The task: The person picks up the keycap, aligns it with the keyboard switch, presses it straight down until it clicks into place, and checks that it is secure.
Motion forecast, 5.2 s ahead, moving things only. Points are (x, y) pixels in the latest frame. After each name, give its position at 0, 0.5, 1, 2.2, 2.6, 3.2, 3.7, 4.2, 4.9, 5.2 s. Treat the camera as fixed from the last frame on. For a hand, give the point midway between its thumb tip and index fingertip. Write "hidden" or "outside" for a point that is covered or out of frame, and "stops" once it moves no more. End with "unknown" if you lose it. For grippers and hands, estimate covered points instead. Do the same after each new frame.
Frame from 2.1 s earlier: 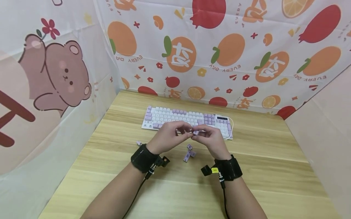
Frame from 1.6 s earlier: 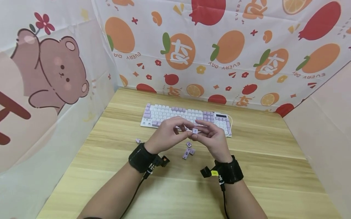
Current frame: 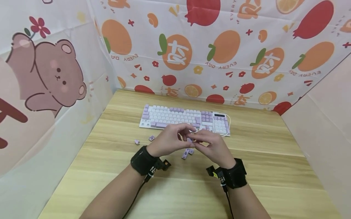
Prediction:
left hand: (187, 140) (174, 132) (170, 136) stops
right hand: (181, 141) (202, 127) (201, 127) (203, 132) stops

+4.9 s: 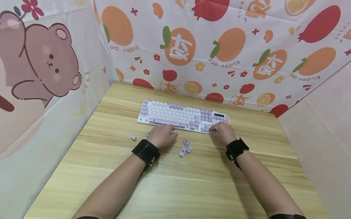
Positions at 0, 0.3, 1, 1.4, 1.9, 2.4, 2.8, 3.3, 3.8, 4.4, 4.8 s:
small purple keycap: (186, 142) (186, 142) (186, 142) (186, 142) (186, 134) (186, 124) (188, 124) (188, 128) (189, 125) stops
left hand: (167, 132) (167, 133) (168, 130) (168, 129) (169, 128) (176, 123) (181, 125) (182, 129) (178, 126) (181, 124) (182, 123)
right hand: (201, 132) (201, 132) (199, 131) (175, 140) (172, 141) (174, 122) (178, 123) (181, 123) (180, 127) stops

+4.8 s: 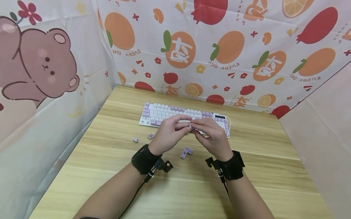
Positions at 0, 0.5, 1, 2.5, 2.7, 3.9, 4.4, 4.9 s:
small purple keycap: (190, 126) (204, 123) (201, 127) hidden hidden hidden hidden hidden
left hand: (183, 124) (177, 124) (171, 128) (173, 133) (173, 133) (177, 127) stops
right hand: (182, 129) (193, 122) (189, 129) (188, 131) (188, 131) (186, 131) (184, 134) (175, 153)

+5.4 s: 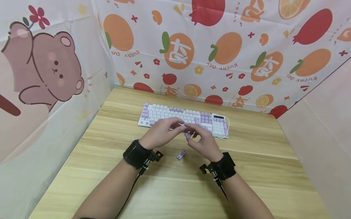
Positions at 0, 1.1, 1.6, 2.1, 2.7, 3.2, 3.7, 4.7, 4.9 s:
small purple keycap: (188, 134) (189, 128) (194, 121) (193, 122) (189, 128) hidden hidden hidden hidden
left hand: (176, 127) (179, 127) (175, 122) (173, 121) (173, 121) (173, 121) (171, 120) stops
right hand: (176, 133) (178, 129) (184, 121) (182, 122) (177, 130) (180, 132) (179, 134) (173, 162) (173, 161)

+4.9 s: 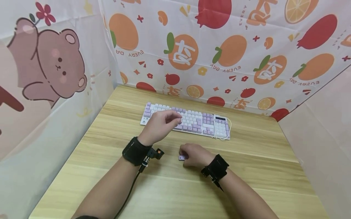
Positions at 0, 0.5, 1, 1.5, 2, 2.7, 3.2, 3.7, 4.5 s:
long purple keycap: (183, 158) (166, 160) (166, 163) (186, 134) (190, 128) (183, 127) (174, 127) (146, 117) (148, 118)
left hand: (172, 120) (173, 122) (171, 122) (176, 125) (179, 127) (177, 129) (169, 129) (137, 119) (139, 120)
right hand: (174, 161) (170, 153) (158, 163) (172, 135) (180, 132) (177, 130) (186, 134) (178, 139) (180, 140)

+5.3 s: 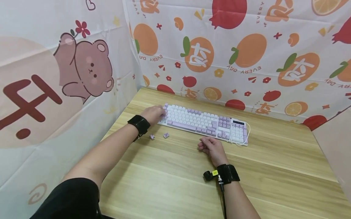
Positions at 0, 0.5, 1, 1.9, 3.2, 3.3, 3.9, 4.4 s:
left hand: (155, 117) (155, 118) (156, 118) (152, 120) (157, 124) (157, 124) (157, 123) (154, 124)

